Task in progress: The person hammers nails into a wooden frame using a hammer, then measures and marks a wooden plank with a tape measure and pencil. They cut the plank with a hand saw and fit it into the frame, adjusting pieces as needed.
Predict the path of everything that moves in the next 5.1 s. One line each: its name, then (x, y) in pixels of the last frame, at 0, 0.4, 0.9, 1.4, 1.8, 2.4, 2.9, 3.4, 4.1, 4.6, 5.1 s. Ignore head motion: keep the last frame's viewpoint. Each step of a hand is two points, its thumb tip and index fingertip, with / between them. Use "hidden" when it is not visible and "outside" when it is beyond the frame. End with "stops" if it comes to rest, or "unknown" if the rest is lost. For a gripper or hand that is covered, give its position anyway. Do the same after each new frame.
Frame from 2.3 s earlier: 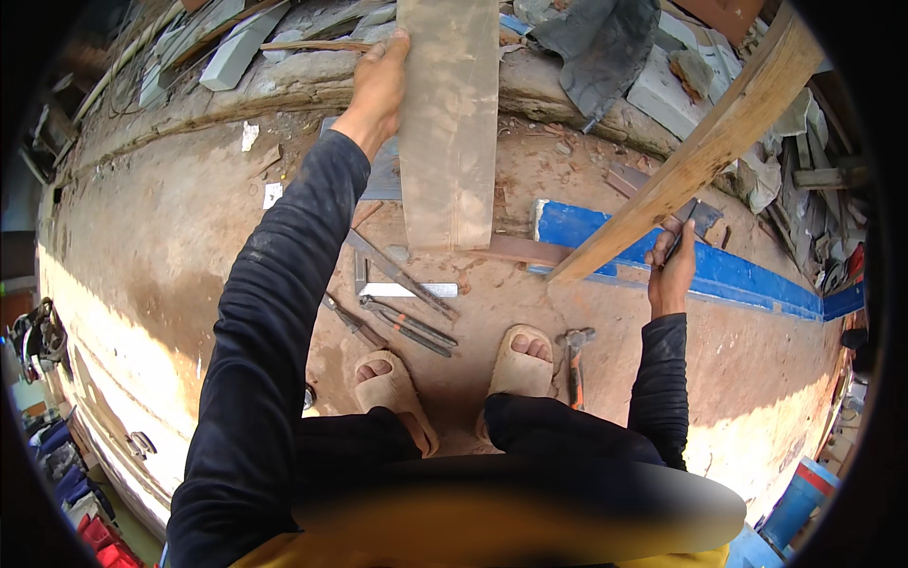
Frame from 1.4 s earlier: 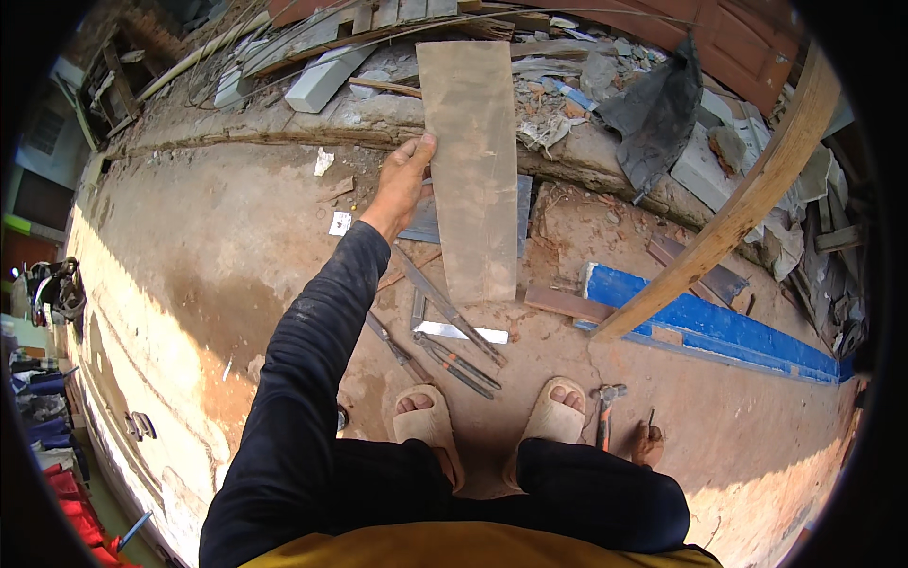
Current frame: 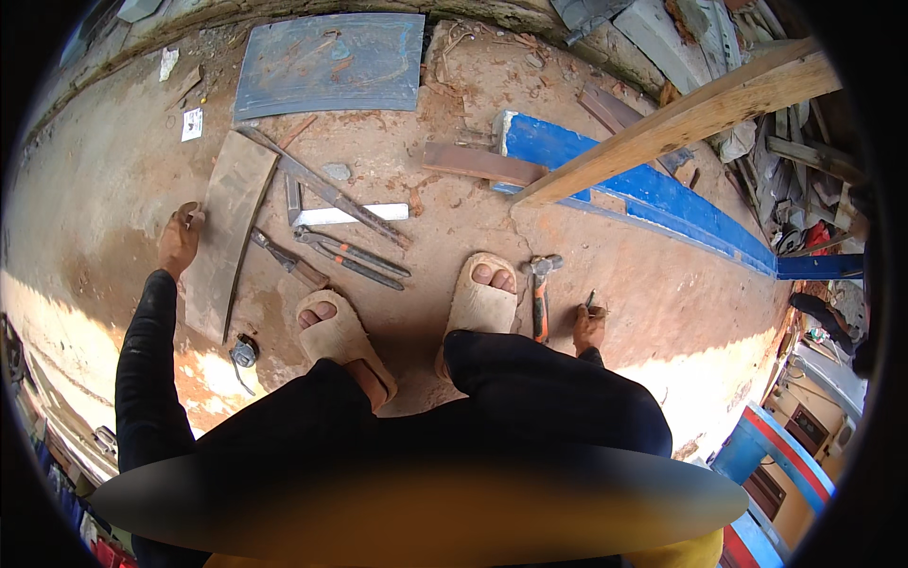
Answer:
wide brown wooden plank: (227, 230) (219, 230) (219, 230) (219, 230) (219, 230) (219, 230) (219, 230) (219, 230) (219, 230) (219, 230) (207, 231)
tape measure with yellow blade: (244, 352) (244, 352) (239, 337) (514, 63) (361, 7) (451, 10) (529, 26) (521, 16) (214, 333) (240, 363) (217, 358)
dark green pencil: (589, 302) (578, 319) (579, 308) stops
left hand: (198, 214)/(192, 207) (267, 372)/(248, 330) (252, 339)/(245, 317) (513, 114)/(528, 31) (360, 24)/(358, 11) unknown
right hand: (580, 305)/(588, 310) (586, 301)/(597, 301) (635, 220)/(633, 220) (521, 81)/(513, 78) (546, 103)/(549, 103) (524, 157)/(530, 168) (523, 159)/(531, 174) (527, 163)/(533, 171) (618, 150)/(620, 164) (286, 142)/(299, 126) (217, 176)/(232, 168)

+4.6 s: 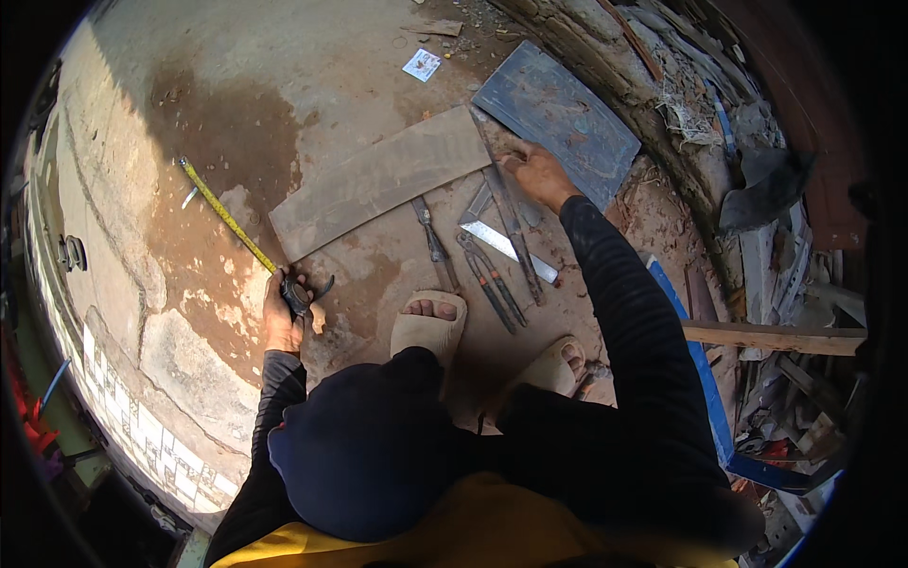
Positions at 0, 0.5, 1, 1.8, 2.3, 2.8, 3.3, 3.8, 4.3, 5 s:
wide brown wooden plank: (380, 182) (391, 169) (537, 202) (538, 188) (541, 196) stops
tape measure with yellow blade: (294, 295) (274, 276) (406, 156) (427, 320) (497, 309) (471, 286) (514, 308) stops
dark green pencil: (601, 414) (601, 414) (601, 414) (601, 414) (601, 414) (601, 414) (604, 398) (615, 327) (604, 316) (603, 312)
left hand: (277, 271)/(287, 269) (259, 246)/(272, 244) (415, 117)/(418, 129) (429, 319)/(430, 326) (501, 296)/(492, 299) (484, 277)/(474, 286) (513, 298)/(503, 304) (514, 301)/(507, 306) (510, 299)/(505, 305) (514, 297)/(508, 298)
right hand: (504, 157)/(510, 149) (464, 143)/(463, 143) (545, 302)/(533, 291) (565, 275)/(554, 276) (557, 275)/(549, 278) (634, 404)/(629, 403) (600, 403)/(599, 397) (605, 346)/(610, 324) (598, 311)/(594, 305) (592, 310)/(593, 307)

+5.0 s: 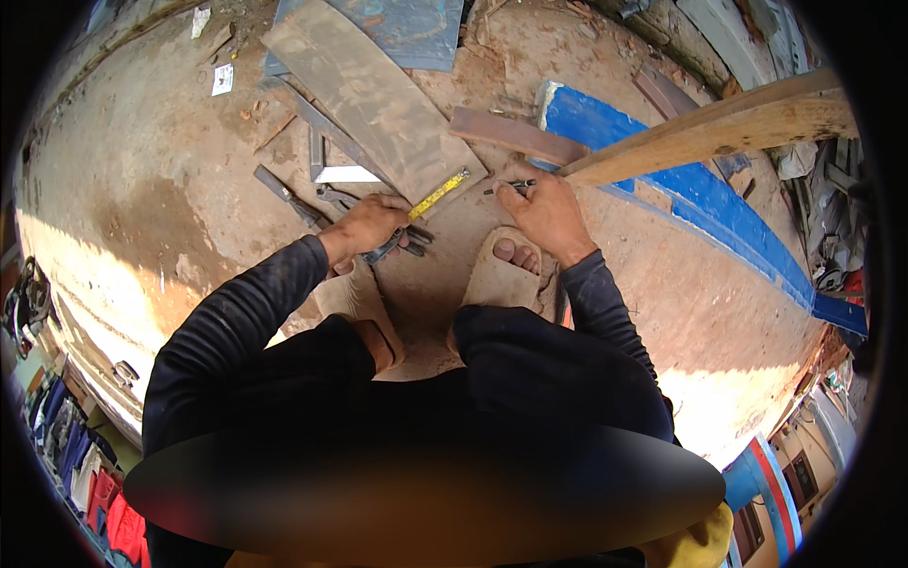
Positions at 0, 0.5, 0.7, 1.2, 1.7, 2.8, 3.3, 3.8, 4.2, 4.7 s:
wide brown wooden plank: (375, 99) (375, 99) (375, 99) (375, 99) (375, 99) (375, 99) (375, 99) (373, 93) (284, 54) (158, 32)
tape measure with yellow blade: (384, 243) (299, 144) (318, 153) (327, 162) (324, 163) (231, 222) (234, 232) (236, 242) stops
dark green pencil: (511, 186) (514, 146) (489, 96) (444, 61) (427, 59) (576, 253) (616, 304) (616, 304) (616, 304) hidden
left hand: (409, 217)/(412, 219) (326, 115)/(337, 120) (347, 125)/(355, 130) (352, 134)/(362, 142) (352, 133)/(360, 142) (253, 212)/(228, 194) (342, 204)/(349, 169) (431, 208)/(457, 187) (191, 124)/(202, 75) unknown
right hand: (502, 189)/(508, 183) (507, 149)/(511, 144) (483, 102)/(487, 94) (445, 66)/(448, 62) (427, 66)/(430, 63) (571, 267)/(573, 250) (565, 323)/(579, 318) (567, 287)/(571, 286) (541, 227)/(542, 223) (409, 194)/(418, 163)

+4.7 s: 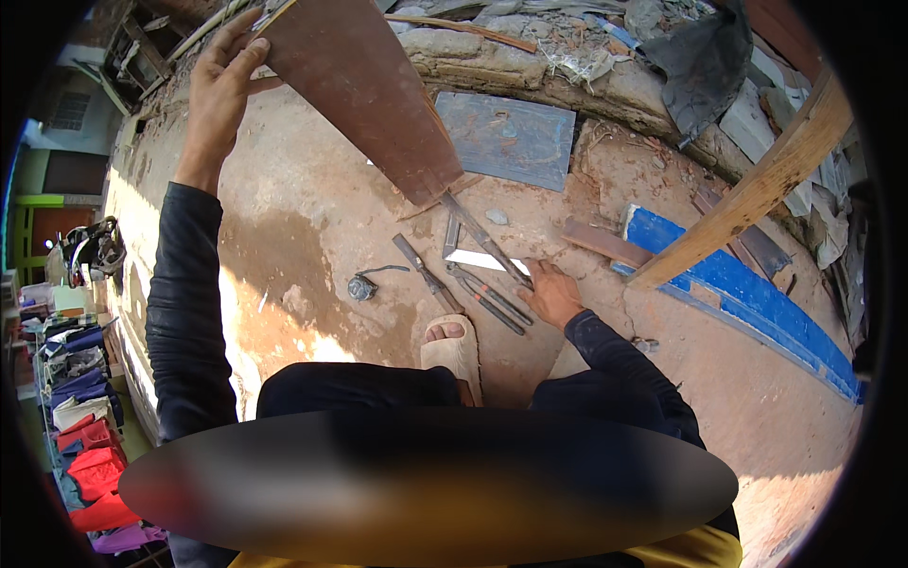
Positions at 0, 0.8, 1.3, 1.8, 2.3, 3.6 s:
wide brown wooden plank: (369, 92) (313, 151) (319, 147) (321, 167) (345, 150) (360, 141)
long steel machete: (482, 239) (523, 176) outside (275, 106) (244, 161) (248, 146)
left hand: (263, 39)/(259, 12) (271, 143)/(253, 111) (265, 136)/(262, 127) (301, 187)/(302, 178) (318, 175)/(324, 173) (325, 178)/(324, 170)
right hand: (519, 284)/(529, 261) (573, 278)/(574, 273) (462, 25)/(463, 6) (320, 161)/(329, 123) (282, 192)/(285, 164) (286, 175)/(295, 153)

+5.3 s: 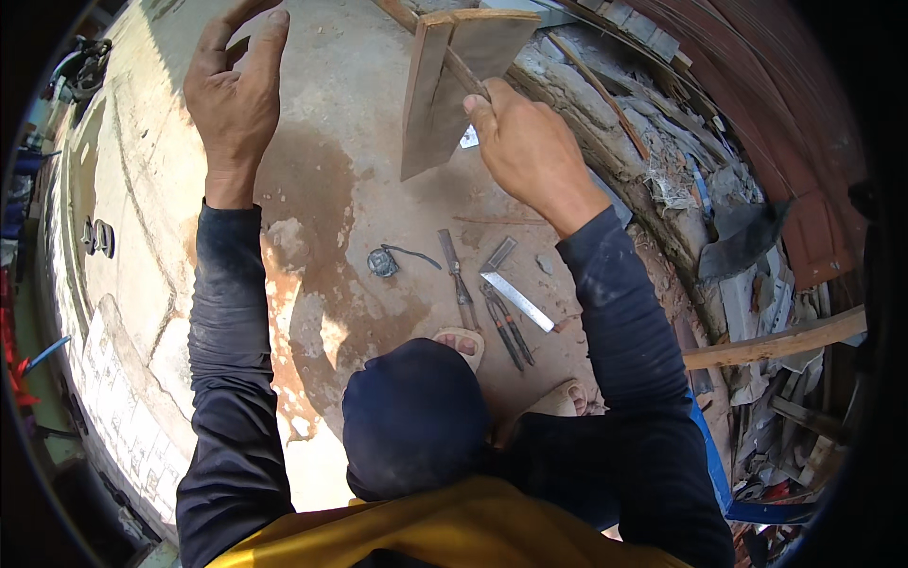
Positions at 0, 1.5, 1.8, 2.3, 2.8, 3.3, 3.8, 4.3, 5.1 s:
wide brown wooden plank: (461, 85) (434, 66) (481, 59) (628, 298) (645, 391) (699, 418) (646, 331) (640, 332) (627, 329)
narrow wooden offcut strip: hidden (406, 148) (381, 177) (493, 131) hidden hidden hidden hidden hidden
long steel machete: (461, 68) (471, 228) (529, 275) stops
left hand: (282, 24)/outside (418, 24)/(379, 30) outside outside (700, 106)/(663, 64) (602, 261)/(593, 260) (620, 274)/(595, 279) (604, 292)/(597, 278) (601, 286)/(591, 274)
right hand: (471, 111)/(485, 115) (482, 251)/(495, 259) (518, 235)/(546, 223) (640, 325)/(640, 319) (659, 440)/(654, 435) (705, 430)/(698, 438) (651, 357)/(662, 343) (663, 360)/(677, 354) (663, 382)/(684, 378)

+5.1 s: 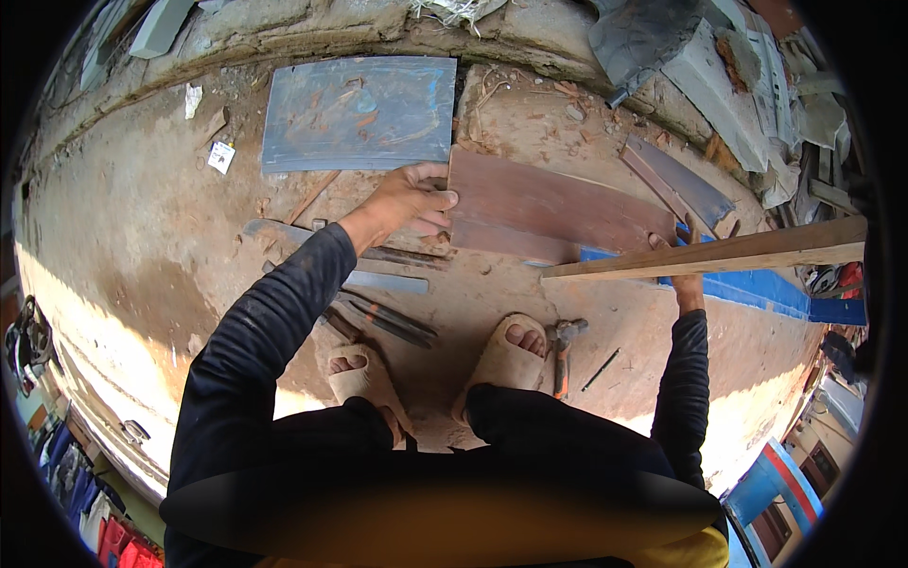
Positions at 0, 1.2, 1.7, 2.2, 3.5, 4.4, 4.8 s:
left hand: (458, 197)/(451, 177) (460, 207)/(453, 181) (497, 184)/(497, 137) (577, 216)/(566, 180) (526, 193)/(518, 179) (527, 192)/(521, 171) (555, 190)/(552, 163)
right hand: (654, 239)/(685, 217) (602, 249)/(610, 184) (596, 248)/(606, 190) (594, 243)/(599, 184) (582, 206)/(573, 194) (645, 198)/(654, 176) (592, 204)/(602, 189)

